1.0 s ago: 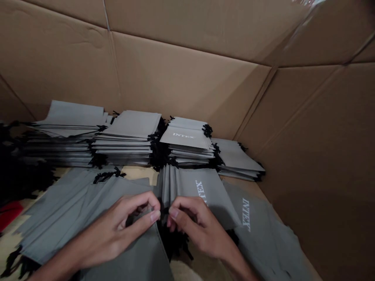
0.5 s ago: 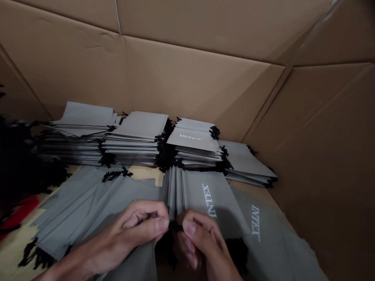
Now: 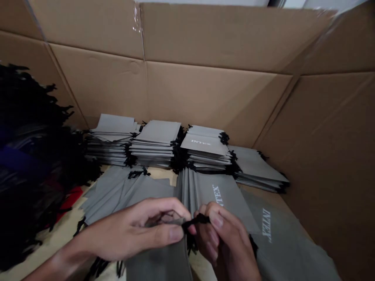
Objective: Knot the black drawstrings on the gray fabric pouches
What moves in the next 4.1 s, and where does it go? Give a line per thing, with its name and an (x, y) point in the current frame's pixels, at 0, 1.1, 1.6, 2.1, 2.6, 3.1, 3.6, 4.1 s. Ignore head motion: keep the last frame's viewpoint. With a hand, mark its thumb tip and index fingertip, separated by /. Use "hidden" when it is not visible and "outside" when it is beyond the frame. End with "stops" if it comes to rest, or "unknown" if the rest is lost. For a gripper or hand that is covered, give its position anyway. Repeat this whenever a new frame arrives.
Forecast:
gray INTEX drawstring pouch: (157, 264) hidden (185, 196) (185, 194) (186, 192) (182, 201) (182, 199) (182, 205)
left hand: (187, 234)/(187, 238) (160, 212)/(154, 217) (177, 166)/(177, 169) unknown

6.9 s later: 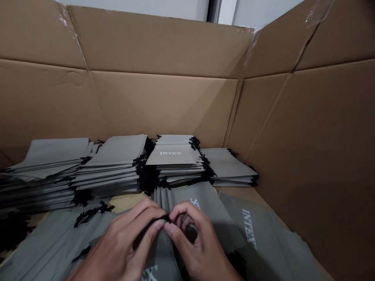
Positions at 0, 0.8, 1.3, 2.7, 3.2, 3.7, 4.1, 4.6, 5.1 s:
gray INTEX drawstring pouch: (157, 264) (158, 269) (161, 269) (163, 268) (165, 266) (161, 263) (160, 262) (154, 262) (161, 269)
left hand: (158, 223)/(173, 220) (165, 217)/(169, 216) (163, 219)/(174, 220) (157, 224)/(168, 224) (157, 227)/(169, 225) (163, 221)/(170, 223) (167, 221)/(178, 219) (163, 221)/(166, 219) (151, 237)/(164, 228)
right hand: (167, 225)/(167, 225) (166, 228)/(166, 226) (172, 231)/(171, 225) (175, 227)/(173, 232) (169, 235)/(171, 231) (175, 232)/(173, 226) (177, 231)/(172, 226) (175, 239)/(169, 235) (174, 240)/(170, 238)

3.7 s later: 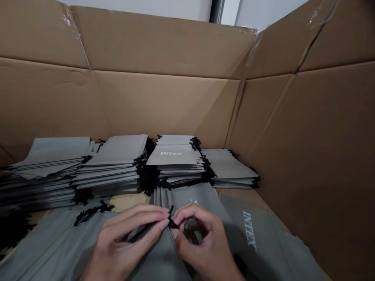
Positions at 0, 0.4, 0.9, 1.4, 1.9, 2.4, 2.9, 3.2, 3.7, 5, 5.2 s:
gray INTEX drawstring pouch: (159, 264) (158, 263) (152, 263) (159, 270) (160, 273) (155, 278) (161, 271) (164, 269) (158, 273) (154, 275) (151, 277)
left hand: (163, 222)/(170, 223) (166, 221)/(177, 220) (162, 221)/(165, 220) (150, 237)/(163, 229) (156, 234)/(167, 231) (165, 234)/(168, 238) (168, 219)/(170, 217) (166, 217)/(167, 216) (168, 234)/(178, 216) (165, 227)/(167, 226) (168, 232)/(167, 229)
right hand: (174, 233)/(172, 227) (176, 232)/(171, 227) (174, 240)/(168, 236) (173, 241)/(169, 239) (172, 236)/(170, 240) (173, 245)/(169, 242) (171, 222)/(169, 222) (168, 227)/(168, 218) (174, 221)/(170, 226) (177, 221)/(176, 226) (170, 231)/(174, 238)

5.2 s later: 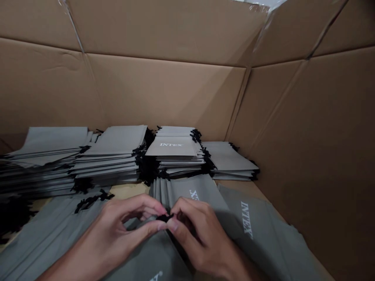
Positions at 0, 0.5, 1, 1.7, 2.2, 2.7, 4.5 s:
gray INTEX drawstring pouch: (149, 261) (144, 265) (141, 267) (140, 266) (134, 266) (136, 273) (117, 237)
left hand: (166, 219)/(166, 217) (166, 229)/(155, 241) (165, 227)/(150, 241) (168, 230)/(149, 240) (163, 217)/(148, 241) (167, 228)/(150, 251) (95, 192)/(112, 205)
right hand: (169, 219)/(173, 226) (171, 214)/(179, 239) (161, 244)/(163, 220) (166, 244)/(166, 227) (172, 218)/(178, 237) (156, 264)/(169, 235) (167, 216)/(146, 225)

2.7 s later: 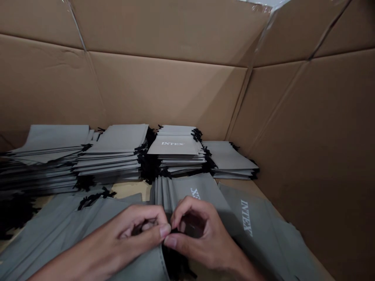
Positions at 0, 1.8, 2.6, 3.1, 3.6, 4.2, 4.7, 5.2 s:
gray INTEX drawstring pouch: (141, 267) (121, 238) outside outside outside stops
gray drawstring pouch: hidden hidden hidden hidden hidden (32, 260) (28, 270) (17, 277)
left hand: (170, 224)/(154, 246) (105, 186)/(119, 200) outside/(122, 234) (65, 262)/(54, 252) (50, 245)/(62, 239) outside/(21, 271) (9, 272)/(35, 262) outside/(22, 271)
right hand: (160, 257)/(172, 230) (170, 213)/(148, 221) (128, 257)/(138, 225) (149, 194)/(154, 193) outside (77, 278)/(45, 261) (84, 276)/(59, 271) outside/(58, 273)

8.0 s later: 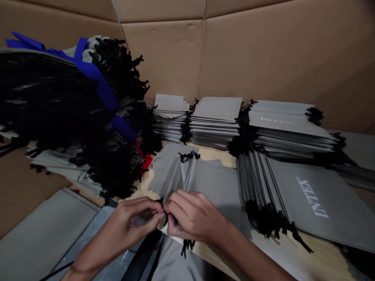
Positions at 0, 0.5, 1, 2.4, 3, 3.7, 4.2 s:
left hand: (160, 214)/(164, 215) (161, 217)/(164, 218) (162, 226)/(163, 221) (153, 233)/(158, 233) (165, 215)/(165, 216) (165, 219)/(162, 212) (160, 216)/(161, 212)
right hand: (175, 215)/(170, 215) (176, 217)/(169, 217) (175, 224)/(167, 220) (173, 227)/(167, 225) (173, 220)/(169, 217) (167, 217)/(159, 204) (166, 212)/(158, 208)

